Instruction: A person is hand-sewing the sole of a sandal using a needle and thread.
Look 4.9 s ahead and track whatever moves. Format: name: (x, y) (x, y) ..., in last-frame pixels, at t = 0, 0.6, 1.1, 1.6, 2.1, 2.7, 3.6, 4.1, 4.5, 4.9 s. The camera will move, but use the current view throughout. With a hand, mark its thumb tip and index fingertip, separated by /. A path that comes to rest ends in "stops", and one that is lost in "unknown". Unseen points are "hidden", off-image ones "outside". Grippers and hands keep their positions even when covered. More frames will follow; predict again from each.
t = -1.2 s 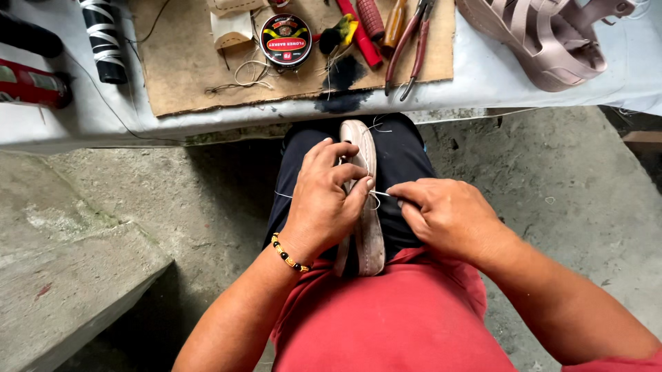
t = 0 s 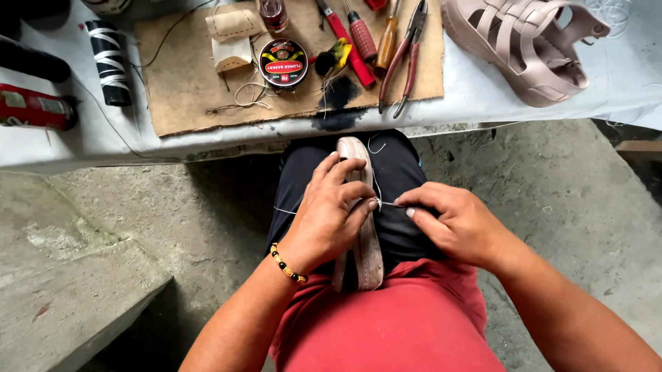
dark-handled sewing awl: (410, 208) (407, 200) (411, 219) (418, 220) (407, 211) (409, 230) (390, 209) (400, 204) (400, 194) (404, 197)
right hand: (410, 212)/(394, 202) (411, 204)/(401, 197) (416, 226)/(402, 215) (414, 223)/(398, 213) (408, 214)/(395, 202) (409, 238)/(396, 227) (399, 220)/(393, 209) (402, 211)/(390, 199) (419, 196)/(409, 192) (413, 202)/(404, 196)

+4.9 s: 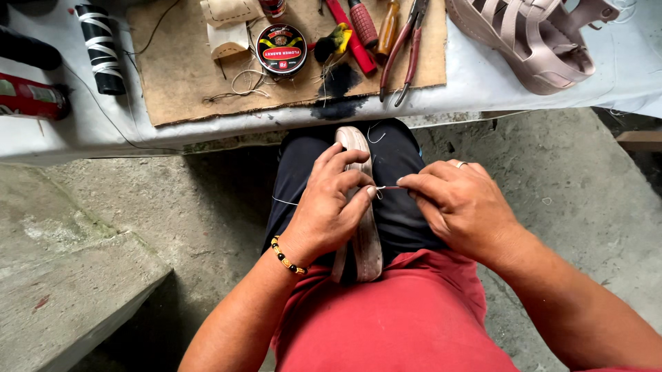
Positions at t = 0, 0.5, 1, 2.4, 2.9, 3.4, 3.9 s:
dark-handled sewing awl: (403, 187) (404, 189) (442, 191) (391, 210) stops
left hand: (374, 189)/(375, 189) (373, 187)/(375, 188) (374, 188)/(374, 188) (336, 224)/(335, 222) (307, 218)/(293, 241) (296, 244)/(292, 256) (348, 233)/(323, 220)
right hand: (412, 192)/(404, 186) (406, 193)/(393, 186) (451, 186)/(432, 179) (370, 218)/(383, 199) (362, 223)/(393, 215) stops

